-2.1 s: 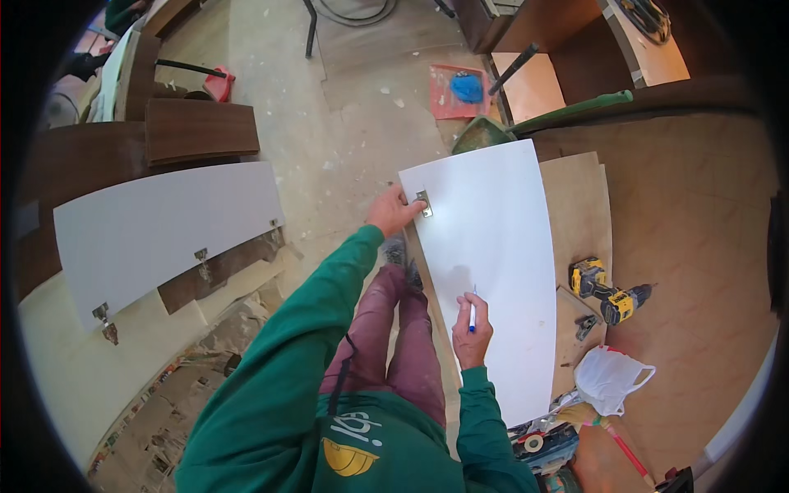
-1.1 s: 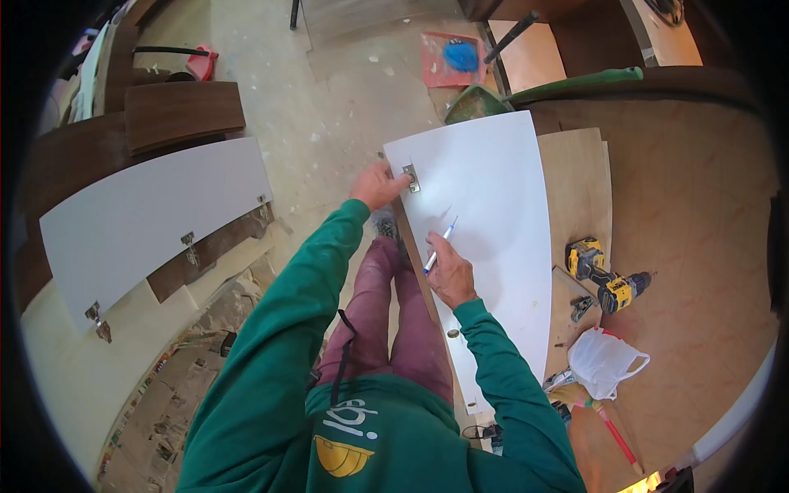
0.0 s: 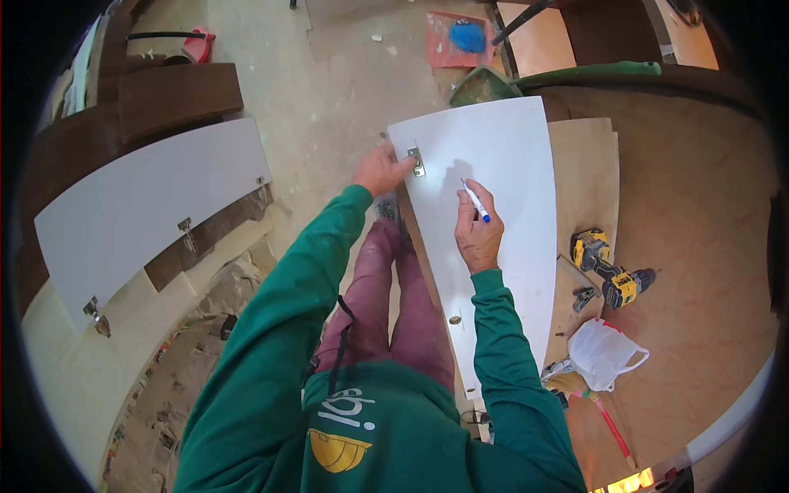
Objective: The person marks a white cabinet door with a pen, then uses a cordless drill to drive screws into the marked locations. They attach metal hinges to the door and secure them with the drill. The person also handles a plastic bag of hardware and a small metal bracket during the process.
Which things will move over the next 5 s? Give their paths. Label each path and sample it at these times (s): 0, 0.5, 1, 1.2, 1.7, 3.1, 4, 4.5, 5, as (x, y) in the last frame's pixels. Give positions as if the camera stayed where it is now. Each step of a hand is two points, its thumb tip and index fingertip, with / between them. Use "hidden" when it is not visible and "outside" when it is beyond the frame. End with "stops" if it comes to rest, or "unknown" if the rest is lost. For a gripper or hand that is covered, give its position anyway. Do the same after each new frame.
white and blue marker pen: (476, 201) (464, 198) (436, 188) (434, 187) (435, 181) (430, 159) (521, 319) (458, 358) (349, 462)
metal cabinet hinge: (415, 163) (418, 163) (419, 162) (419, 163) (419, 163) (418, 155) (498, 234) (496, 246) (496, 246)
left hand: (412, 164)/(397, 160) (417, 162)/(400, 156) (415, 162)/(399, 159) (416, 162)/(401, 160) (415, 162)/(401, 158) (419, 162)/(400, 162) (494, 243)/(481, 226) (460, 357)/(469, 336) (258, 382)/(273, 362)
right hand: (464, 199)/(467, 186) (451, 197)/(455, 189) (429, 190)/(431, 178) (427, 189)/(430, 177) (429, 183)/(430, 174) (422, 162)/(424, 152) (515, 307)/(532, 289) (478, 358)/(483, 321) (333, 462)/(327, 447)

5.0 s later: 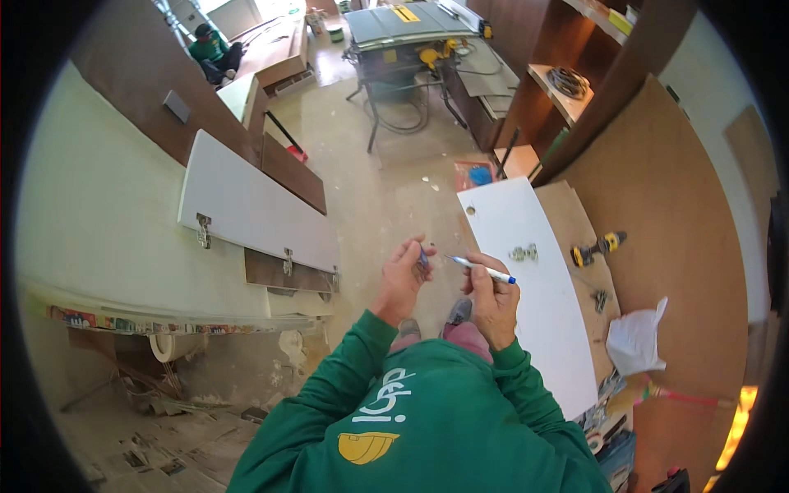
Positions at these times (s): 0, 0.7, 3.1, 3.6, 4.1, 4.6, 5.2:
white and blue marker pen: (487, 271) (548, 404) hidden hidden hidden hidden hidden
yellow and black cordless drill: (597, 249) (597, 249) (592, 250) (603, 236) (569, 419) (538, 453) (524, 416)
blue pen cap: (423, 259) (503, 373) hidden hidden hidden hidden hidden
left hand: (413, 244)/(422, 241) (500, 382)/(512, 363) (601, 256)/(595, 237) (604, 239)/(597, 227) (587, 396)/(578, 390) (583, 429)/(580, 422) (545, 363)/(542, 366)
right hand: (476, 270)/(470, 257) (540, 401)/(542, 396) (404, 483)/(400, 483) (446, 470)/(448, 470) (551, 426)/(577, 407) (526, 454)/(544, 448) (518, 420)/(530, 414)

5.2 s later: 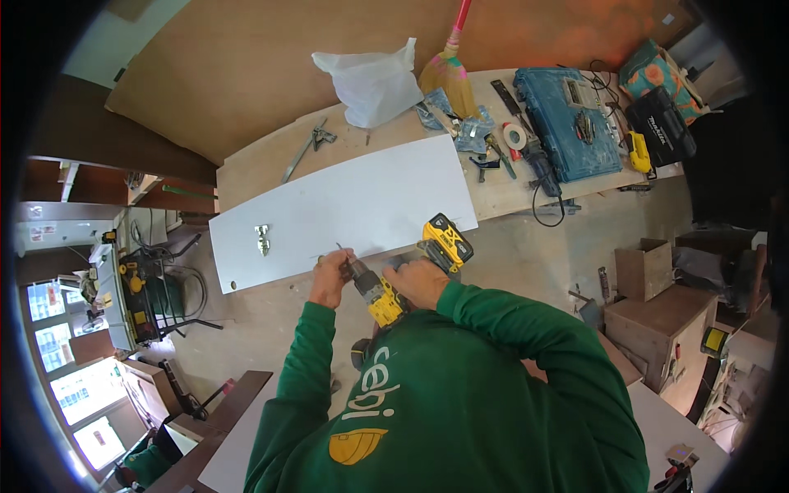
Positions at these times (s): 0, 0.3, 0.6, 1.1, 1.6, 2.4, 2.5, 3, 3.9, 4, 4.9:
yellow and black cordless drill: (407, 274) (399, 268) (400, 258) (462, 246) (546, 299) (510, 206) (509, 210) (476, 271) (500, 282) (496, 284) (493, 303)
left hand: (340, 250)/(348, 248) (392, 234)/(401, 229) (413, 239)/(429, 233) (391, 152)/(389, 153) (369, 154)/(369, 161) (445, 179)/(453, 179) (443, 187)/(451, 187) (401, 257)/(407, 255) (428, 264)/(439, 258) (431, 264)/(444, 258) (425, 266)/(452, 271)
right hand: (404, 288)/(397, 275) (384, 281)/(379, 269) (377, 266)/(373, 257) (462, 257)/(457, 232) (533, 309)/(545, 293) (504, 227)/(509, 210) (503, 230)/(509, 213) (471, 294)/(473, 278) (489, 304)/(492, 286) (488, 304)/(491, 288) (491, 318)/(484, 292)

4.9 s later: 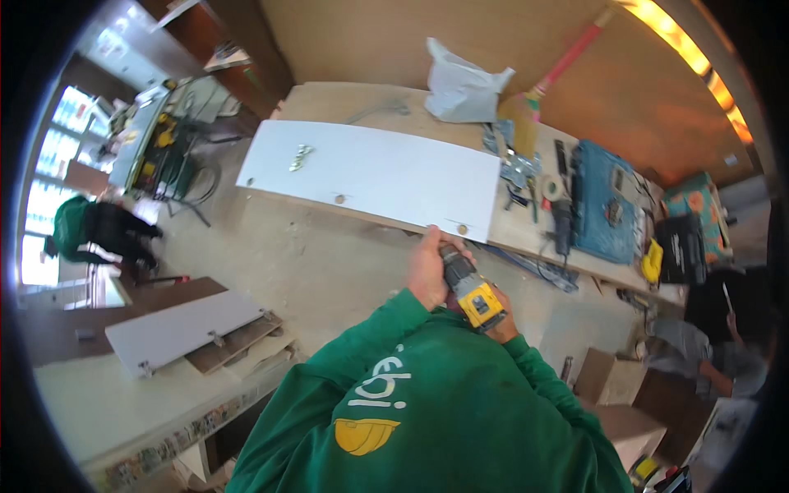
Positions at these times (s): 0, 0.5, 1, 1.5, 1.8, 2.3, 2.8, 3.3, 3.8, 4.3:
yellow and black cordless drill: (473, 293) (482, 287) (480, 287) (465, 285) (471, 278) (509, 237) (509, 265) (505, 264) stops
left hand: (435, 226)/(455, 243) (442, 222)/(454, 235) (465, 227)/(462, 234) (425, 300)/(427, 270) (432, 284)/(434, 262) (482, 225)/(483, 210) (471, 252)/(478, 253) (472, 248)/(478, 247) stops
right hand: (464, 309)/(470, 283) (475, 296)/(475, 282) (493, 277)/(482, 278) (468, 304)/(464, 287) (470, 298)/(461, 271) (497, 252)/(497, 244) (512, 273)/(503, 244) (510, 272)/(499, 242) stops

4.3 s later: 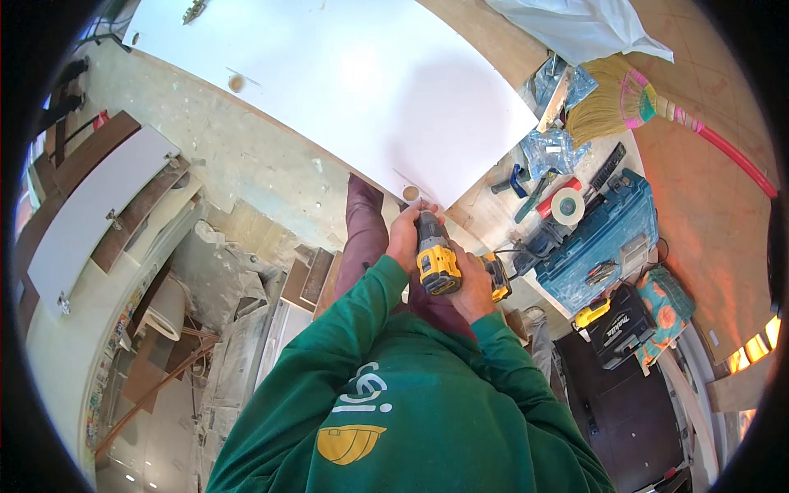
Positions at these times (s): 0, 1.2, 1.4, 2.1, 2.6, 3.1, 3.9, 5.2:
yellow and black cordless drill: (445, 263) (439, 260) (439, 260) (438, 261) (438, 260) (439, 260) (441, 256) (426, 277)
left hand: (419, 210)/(429, 204) (438, 212)/(430, 209) (439, 212)/(430, 210) (438, 214)/(431, 209) (439, 213)/(431, 210) (439, 211)/(431, 210) (406, 211)/(415, 217) (373, 200)/(384, 203)
right hand: (439, 280)/(451, 241) (427, 274)/(446, 254) (427, 273)/(447, 254) (426, 275)/(447, 256) (428, 273)/(448, 256) (428, 272)/(447, 254) (440, 277)/(451, 247) (425, 294)/(433, 255)

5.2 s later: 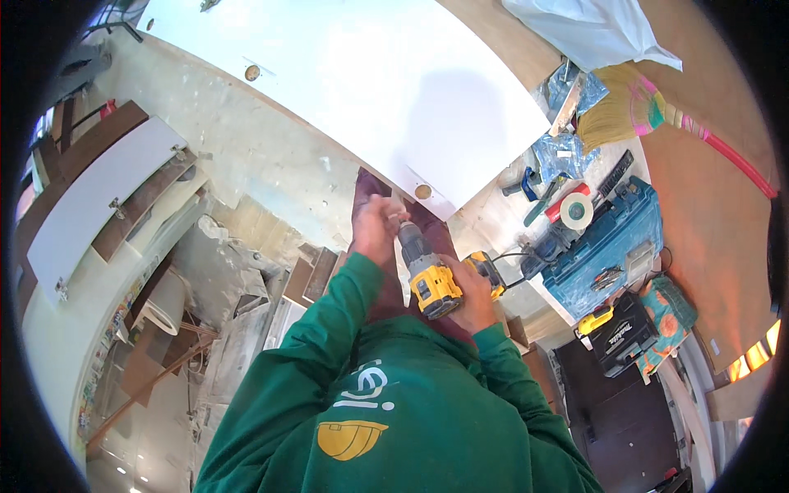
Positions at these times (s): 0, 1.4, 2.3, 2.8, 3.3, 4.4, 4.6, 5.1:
yellow and black cordless drill: (435, 276) (442, 250) (435, 256) (431, 253) (439, 273) (373, 237) (301, 176) (296, 133)
left hand: (384, 198)/(395, 201) (418, 193)/(431, 194) (441, 203)/(434, 197) (439, 203)/(435, 198) (418, 203)/(417, 213) (347, 163)/(352, 170) (264, 116)/(277, 128) (284, 95)/(300, 93)
right hand: (435, 293)/(445, 254) (431, 270)/(449, 236) (419, 265)/(441, 249) (418, 266)/(438, 242) (427, 294)/(448, 260) (380, 263)/(387, 217) (298, 206)/(310, 158) (270, 157)/(290, 114)

